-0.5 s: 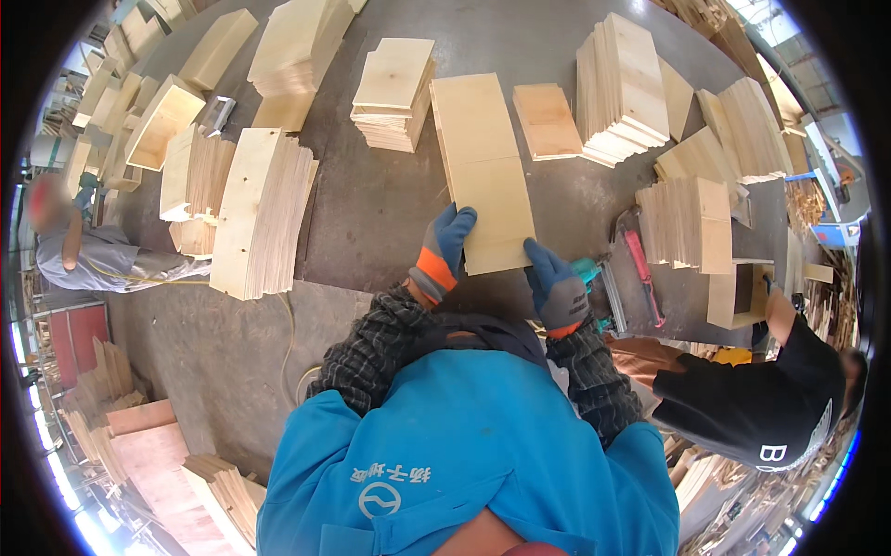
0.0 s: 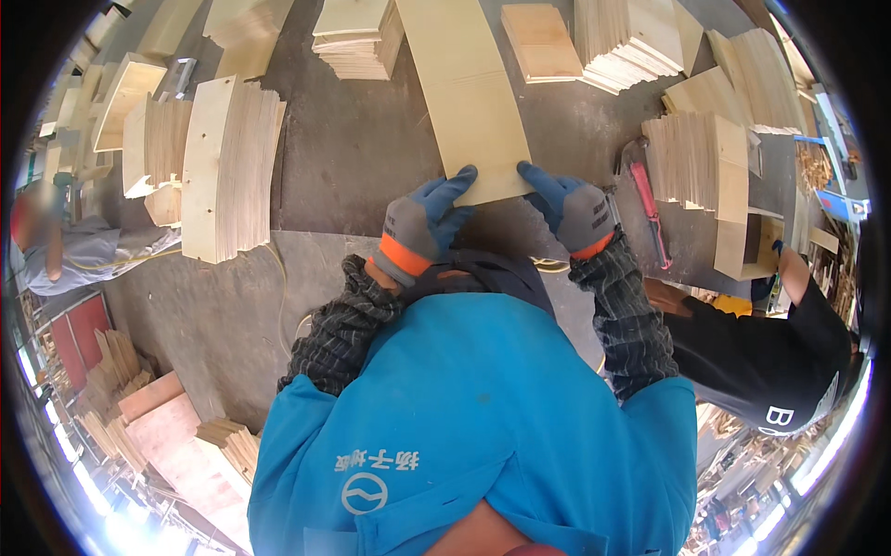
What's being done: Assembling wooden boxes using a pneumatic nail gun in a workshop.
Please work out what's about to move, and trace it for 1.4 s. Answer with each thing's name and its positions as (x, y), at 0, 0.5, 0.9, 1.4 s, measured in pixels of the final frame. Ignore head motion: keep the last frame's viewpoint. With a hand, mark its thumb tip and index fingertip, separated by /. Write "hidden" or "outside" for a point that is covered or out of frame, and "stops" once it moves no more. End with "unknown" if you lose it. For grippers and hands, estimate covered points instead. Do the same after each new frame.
teal pneumatic nail gun: (610, 207) (610, 207) (610, 207) (580, 218)
right hand: (542, 199)/(529, 164) (545, 202)/(528, 172) (541, 198)/(526, 169) (586, 217)/(604, 189)

